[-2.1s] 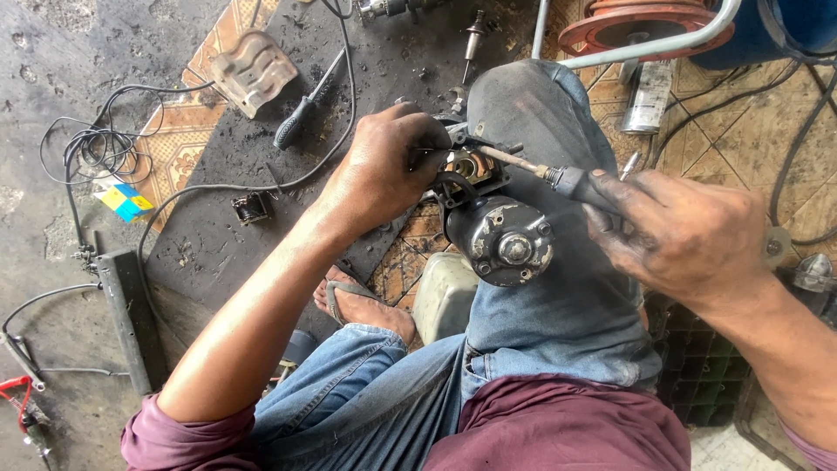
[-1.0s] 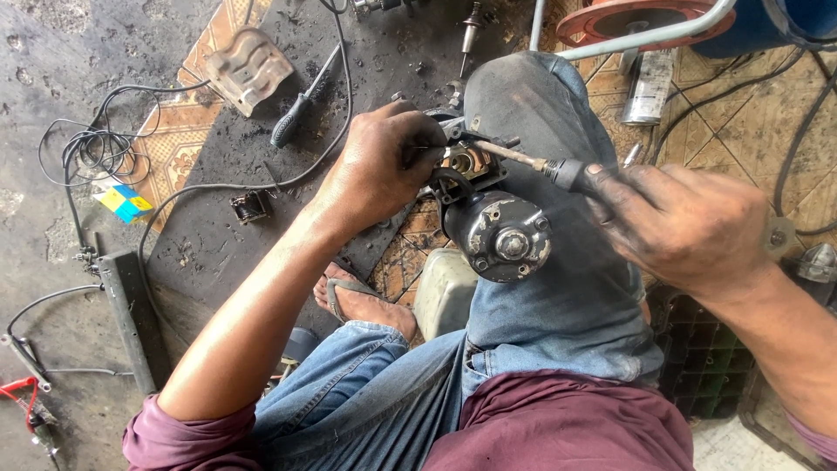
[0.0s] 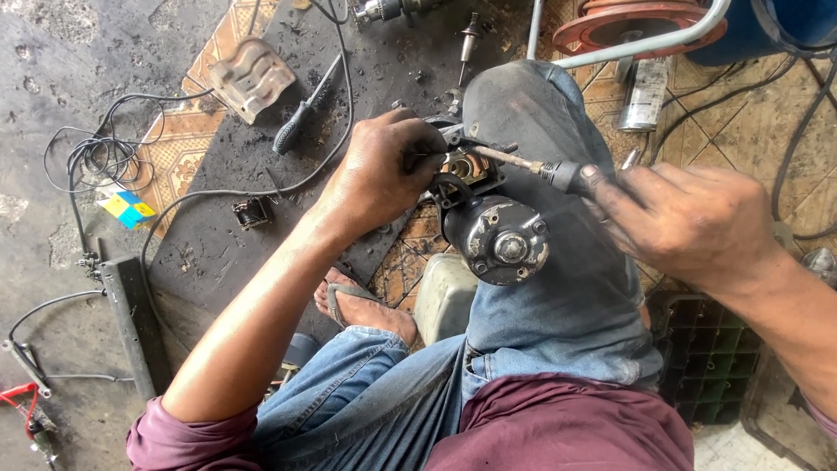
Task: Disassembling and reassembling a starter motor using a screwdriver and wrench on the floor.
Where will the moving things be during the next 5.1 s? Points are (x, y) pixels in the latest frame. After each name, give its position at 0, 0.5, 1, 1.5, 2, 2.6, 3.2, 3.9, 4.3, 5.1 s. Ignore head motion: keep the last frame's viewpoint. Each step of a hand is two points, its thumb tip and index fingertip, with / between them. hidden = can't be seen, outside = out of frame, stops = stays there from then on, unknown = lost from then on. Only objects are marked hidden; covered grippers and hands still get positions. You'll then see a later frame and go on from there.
left hand: (429, 164)/(440, 148) (432, 165)/(442, 147) (432, 160)/(442, 145) (436, 160)/(444, 145) (439, 156)/(445, 145) (445, 154)/(447, 147) (412, 132)/(411, 127) (408, 124)/(405, 118) (413, 131)/(409, 119) (439, 164)/(441, 158)
right hand: (603, 175)/(606, 170) (604, 175)/(608, 170) (606, 175)/(604, 168) (614, 169)/(598, 167) (613, 170)/(601, 168) (606, 177)/(593, 175) (612, 177)/(599, 167) (589, 185)/(599, 165) stops

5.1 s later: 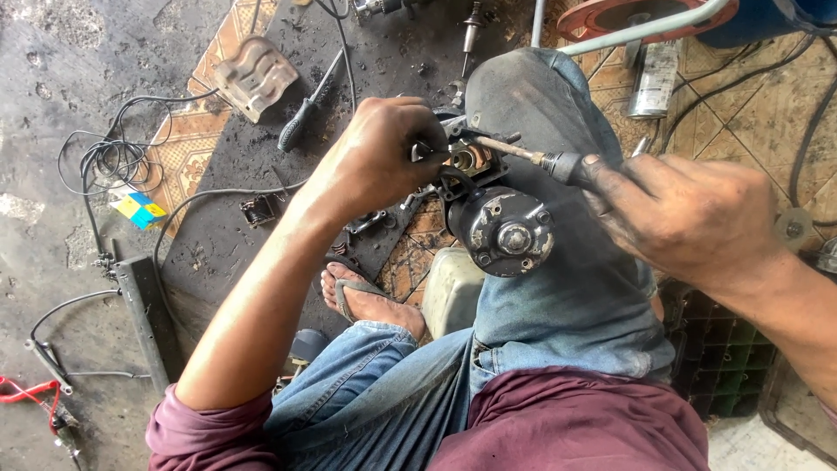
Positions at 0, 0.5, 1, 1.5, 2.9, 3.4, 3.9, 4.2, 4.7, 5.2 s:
red and blue solder wire spool: (418, 152) (422, 155) hidden hidden (403, 139) stops
left hand: (437, 160)/(439, 153) (439, 159)/(442, 151) (442, 155)/(445, 148) (442, 151)/(444, 146) (428, 140)/(432, 129) stops

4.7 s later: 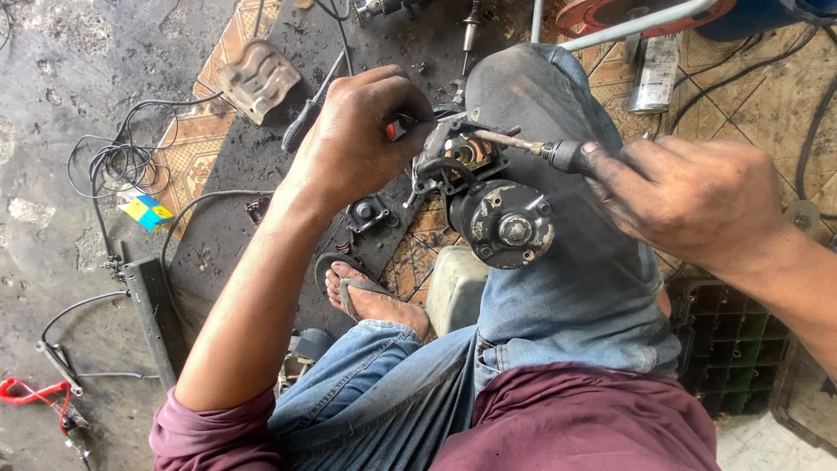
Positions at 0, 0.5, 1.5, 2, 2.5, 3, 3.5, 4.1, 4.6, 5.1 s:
soldering iron with black handle: (568, 156) (567, 155) (714, 136) (801, 140) outside (730, 148) (728, 149) stops
red and blue solder wire spool: (395, 130) (394, 128) (354, 113) (327, 151) (301, 251) (276, 278) (275, 280) stops
left hand: (422, 132)/(424, 119) (422, 130)/(423, 119) (394, 106)/(390, 92) (333, 132)/(323, 127) (308, 262)/(300, 268) (276, 329)/(270, 326) (334, 236)/(323, 175) (323, 267)/(319, 242) (322, 301)/(321, 278) (311, 306)/(319, 273)
right hand: (602, 158)/(602, 144) (602, 156)/(602, 143) (748, 150)/(721, 144) unknown

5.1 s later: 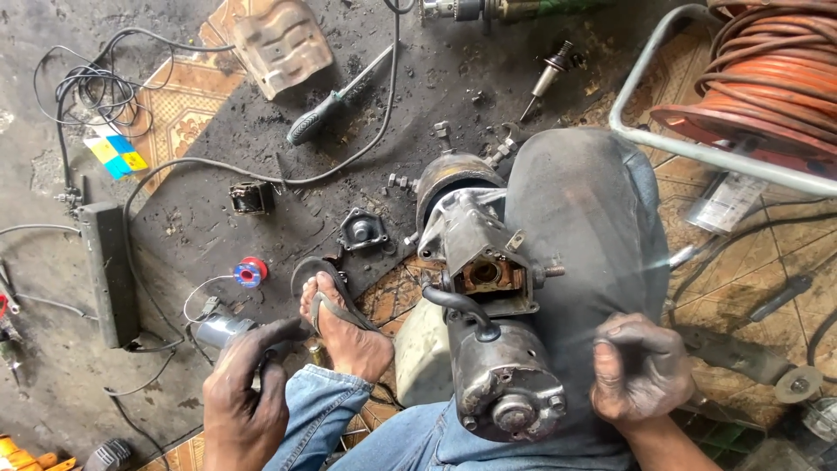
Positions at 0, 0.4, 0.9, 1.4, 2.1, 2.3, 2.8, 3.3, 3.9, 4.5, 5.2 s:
dark metal solenoid cover: (362, 230) (362, 230) (368, 225) (331, 232) (536, 428) (579, 418) (560, 278) (508, 320) (503, 278) (501, 265) (501, 246)
starter motor: (489, 301) (489, 301) (489, 301) (489, 301) (489, 301) (489, 301) (494, 299) (500, 323) (497, 279) (497, 278) (494, 265)
left hand: (276, 363)/(296, 326) (296, 259)/(301, 238) (348, 220)/(342, 201) (324, 236)/(318, 214) (515, 385)/(528, 358) (553, 401)/(577, 390) (460, 338)/(472, 321) (471, 364)/(496, 360) (470, 313)/(459, 290) (477, 296)/(471, 272) (473, 283)/(466, 241)
right hand: (604, 342)/(620, 335) (605, 331)/(617, 324) (603, 313)/(614, 305) (602, 305)/(612, 304) (552, 424)/(536, 370) (559, 399)/(547, 341) (532, 301)/(560, 238) (525, 310)/(495, 272) (535, 307)/(534, 271) (532, 297)/(522, 262) (501, 71)/(468, 78)

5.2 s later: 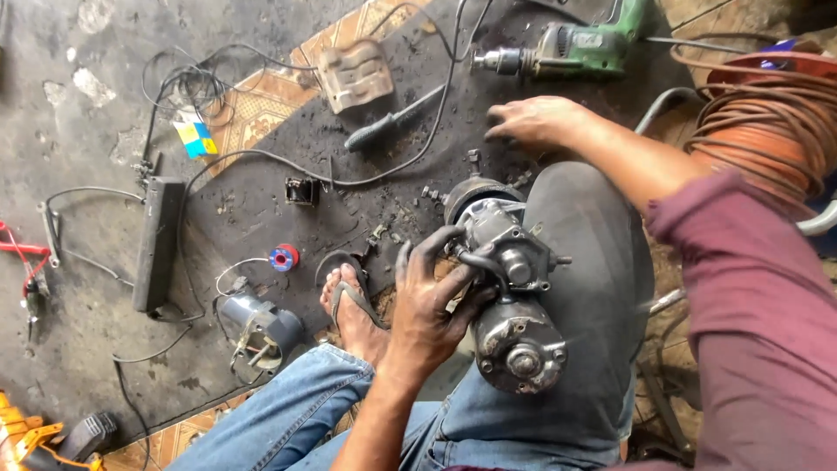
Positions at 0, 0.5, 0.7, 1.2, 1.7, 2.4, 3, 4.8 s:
dark metal solenoid cover: (519, 263) (516, 261) (526, 267) (537, 279) (523, 271) (373, 298) (344, 308) (404, 205)
solenoid plunger with copper disc: (570, 137) (570, 137) (570, 137) (570, 137) (570, 137) (570, 137) (558, 120) hidden
starter motor: (506, 288) (501, 291) (511, 300) (514, 308) (508, 296) (508, 296) (508, 296) (525, 303)
left hand: (491, 294)/(492, 254) (521, 292)/(515, 254) (517, 295)/(518, 274) (519, 299)/(516, 296) (517, 289)/(525, 274) (378, 321)/(366, 299) (344, 328)/(330, 309) (600, 366)/(572, 326)
right hand: (526, 137)/(497, 138) (521, 135)/(502, 120) (553, 93)/(555, 78) (715, 261)/(718, 235) (622, 298)/(621, 284) (600, 143)/(615, 132) (561, 115)/(588, 102) unknown

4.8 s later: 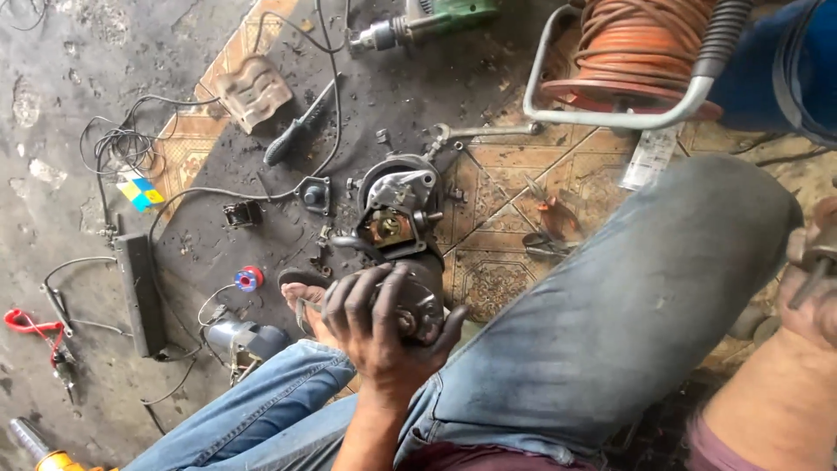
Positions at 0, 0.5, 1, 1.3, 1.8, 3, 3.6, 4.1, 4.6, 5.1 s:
solenoid plunger with copper disc: hidden (558, 287) (394, 329) (375, 319) (372, 338) (425, 367) (421, 324) (421, 352) (449, 356) (574, 349)
starter motor: (399, 259) (402, 248) (402, 248) (402, 248) (402, 248) (420, 283) (420, 267) stops
thin dark metal spring: (263, 188) (263, 188) (263, 188) (263, 188) (263, 188) (263, 188) (257, 193) (251, 198) (241, 225) hidden
left hand: (463, 300)/(404, 269) (468, 337)/(351, 316) (381, 342)/(383, 334) (399, 359)/(395, 348) (313, 280)/(317, 280) (459, 342)/(385, 306) (285, 188)/(286, 184) (259, 189)/(243, 191) (263, 230)/(240, 203) (387, 258)/(391, 250)

